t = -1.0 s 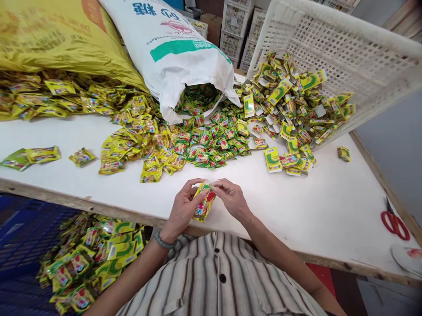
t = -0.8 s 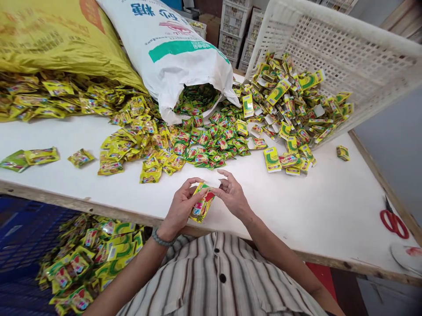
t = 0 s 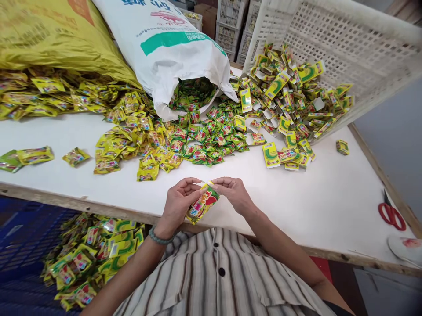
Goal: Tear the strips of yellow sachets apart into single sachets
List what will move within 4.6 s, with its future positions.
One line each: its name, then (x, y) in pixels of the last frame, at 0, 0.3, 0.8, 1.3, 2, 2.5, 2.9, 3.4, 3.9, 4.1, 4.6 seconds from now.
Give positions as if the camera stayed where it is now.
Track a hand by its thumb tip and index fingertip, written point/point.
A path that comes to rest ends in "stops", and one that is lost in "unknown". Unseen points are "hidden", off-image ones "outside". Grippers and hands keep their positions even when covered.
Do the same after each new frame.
yellow sachet: hidden hidden hidden hidden hidden hidden (162, 170) (206, 182) (213, 187) stops
green sachet: hidden hidden hidden hidden hidden hidden (218, 166) (231, 182) (225, 184) (222, 185) (222, 190)
left hand: (206, 190)/(200, 183) (206, 190)/(200, 183) (206, 186)/(200, 181) (208, 192)/(203, 186) (205, 186)/(199, 178) (134, 195)/(129, 191) (164, 171)/(155, 159) (209, 184)/(201, 171) (219, 192)/(216, 173) (221, 191)/(217, 174) (216, 195)/(215, 176)
right hand: (210, 187)/(207, 185) (212, 193)/(206, 188) (215, 190)/(211, 190) (218, 199)/(216, 195) (207, 193)/(203, 188) (210, 158)/(208, 148) (223, 158)/(220, 157) (232, 177)/(235, 180) (228, 181)/(230, 183) (224, 181)/(227, 185) (217, 193)/(226, 196)

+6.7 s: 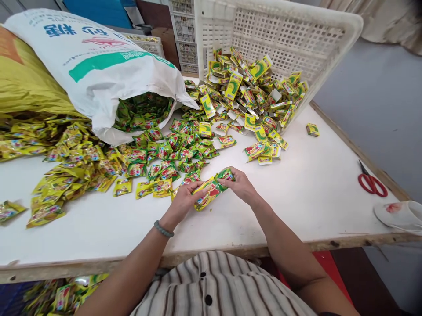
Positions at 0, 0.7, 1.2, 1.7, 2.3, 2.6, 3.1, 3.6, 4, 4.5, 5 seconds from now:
yellow-green candy box: (206, 194) (201, 203) (200, 202) (203, 200) (200, 199) (200, 194) (199, 196) (201, 196) (199, 199) stops
green sachet: (226, 176) (218, 182) (217, 181) (217, 184) hidden hidden hidden hidden hidden hidden hidden
left hand: (210, 189)/(211, 185) (213, 198)/(211, 189) (210, 194)/(210, 189) (213, 196)/(211, 187) (209, 190)/(205, 184) (205, 183)/(197, 176) (205, 186)/(199, 177) (206, 186)/(197, 178) (204, 186)/(195, 179) (207, 188)/(199, 181) (202, 185)/(198, 180)
right hand: (217, 179)/(221, 178) (212, 188)/(214, 182) (214, 188)/(215, 181) (216, 187)/(215, 185) (210, 186)/(207, 183) (211, 182)/(214, 175) (205, 187)/(206, 190) (213, 179)/(209, 185) (204, 191)/(199, 182) (208, 185)/(203, 183) (205, 193)/(198, 185)

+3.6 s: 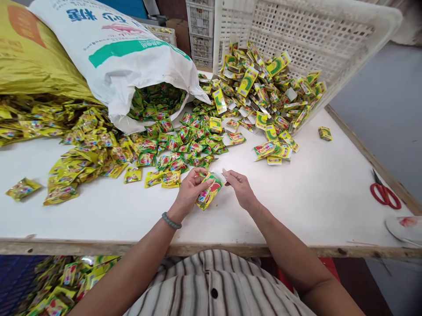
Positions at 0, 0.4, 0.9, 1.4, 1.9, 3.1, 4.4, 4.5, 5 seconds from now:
yellow-green candy box: (209, 190) (207, 193) (209, 193) (206, 194) (212, 220) stops
yellow-green candy box: (264, 149) (264, 149) (264, 149) (264, 149) (264, 149) (264, 149) (264, 149) (264, 149) (218, 159)
yellow-green candy box: hidden hidden hidden hidden hidden hidden (279, 149) (274, 151) (235, 159)
yellow sachet: hidden hidden hidden hidden (185, 184) (194, 181) (297, 142) (284, 140) (247, 150)
green sachet: hidden hidden hidden hidden (198, 175) (212, 179) (303, 143) (288, 142) (255, 151)
left hand: (216, 181)/(207, 172) (214, 180)/(204, 173) (217, 182)/(208, 175) (212, 179)/(207, 175) (212, 188)/(208, 187) (201, 179)/(197, 177) (209, 180)/(206, 179) (208, 179)/(205, 177) (207, 178)/(203, 177)
right hand: (223, 174)/(218, 180) (213, 185)/(208, 176) (217, 180)/(212, 178) (214, 187)/(207, 179) (229, 171)/(224, 170) (207, 182)/(213, 175) (294, 139)/(300, 140) (279, 138)/(284, 139) (249, 150)/(254, 146)

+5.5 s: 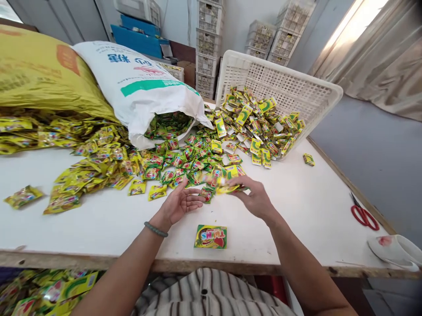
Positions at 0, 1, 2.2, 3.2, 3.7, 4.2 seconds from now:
yellow-green candy box: (228, 183) (200, 192) (204, 206) (203, 199) (204, 204) (204, 205)
yellow sachet: (237, 177) (219, 193) hidden hidden hidden hidden
green sachet: (244, 178) (229, 193) (216, 191) hidden hidden hidden
left hand: (192, 181)/(201, 193) (202, 187)/(194, 184) (215, 201)/(213, 195) (204, 185)/(200, 179) (210, 191)/(203, 186) (210, 192)/(203, 187)
right hand: (231, 191)/(229, 187) (221, 192)/(224, 185) (216, 191)/(218, 187) (211, 192)/(209, 185) (211, 195)/(208, 185) (211, 194)/(211, 192)

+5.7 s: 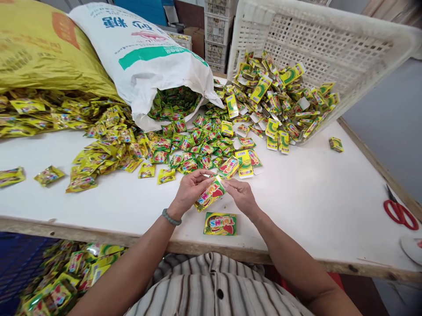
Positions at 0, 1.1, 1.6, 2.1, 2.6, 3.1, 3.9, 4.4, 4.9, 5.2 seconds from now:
yellow-green candy box: (210, 195) (211, 195) (209, 193) (211, 196) (220, 224) stops
yellow-green candy box: (229, 167) (229, 167) (229, 167) (229, 167) (229, 167) (227, 174) (164, 175) (168, 194) stops
green sachet: hidden hidden hidden hidden (214, 182) (214, 182) (211, 184) (189, 173) (181, 172) hidden
yellow sachet: hidden hidden hidden hidden (190, 181) (190, 181) (190, 181) (190, 181) (190, 181) (200, 176)
left hand: (217, 179)/(214, 175) (217, 180)/(213, 175) (215, 178)/(209, 172) (218, 182)/(214, 177) (227, 202)/(226, 193) (188, 165)/(185, 167) (168, 167)/(164, 164) (178, 183)/(181, 180) (171, 177)/(170, 175) (173, 178)/(170, 174)
right hand: (222, 184)/(216, 180) (219, 185)/(213, 176) (221, 180)/(215, 176) (221, 184)/(219, 184) (230, 170)/(228, 167) (230, 186)/(227, 163) (207, 184)/(216, 181) (187, 170)/(195, 172) (184, 168)/(192, 169) (198, 180)/(206, 178)

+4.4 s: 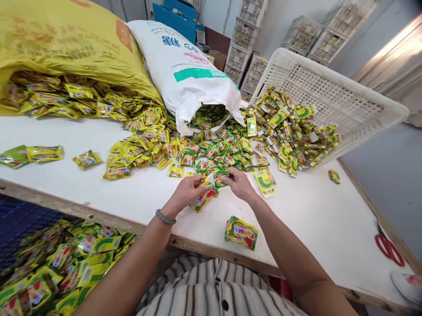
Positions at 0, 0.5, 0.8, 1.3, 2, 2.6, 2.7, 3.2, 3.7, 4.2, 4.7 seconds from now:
yellow-green candy box: (202, 195) (199, 194) (199, 192) (231, 196) (234, 198) (236, 194) (236, 194) (240, 186) (239, 192) stops
green sachet: (220, 179) (211, 177) hidden hidden hidden hidden hidden hidden hidden hidden hidden
yellow sachet: (213, 191) (213, 191) (225, 184) (249, 188) (245, 185) hidden hidden hidden hidden hidden hidden
left hand: (216, 187)/(213, 185) (209, 181)/(202, 178) (209, 182)/(201, 177) (242, 188)/(235, 188) (244, 192)/(239, 188) (248, 186)/(242, 182) (247, 184)/(241, 181) (245, 180)/(237, 169) (246, 183)/(239, 177) (244, 182)/(233, 176) (245, 185)/(241, 181)
right hand: (221, 177)/(225, 179) (216, 174)/(220, 177) (222, 187)/(229, 187) (246, 188)/(243, 186) (244, 186)/(247, 185) (243, 183)/(238, 188) (241, 185)/(236, 191) (245, 184)/(242, 178) (243, 189)/(240, 178) (244, 185)/(240, 181) (246, 185)/(241, 184)

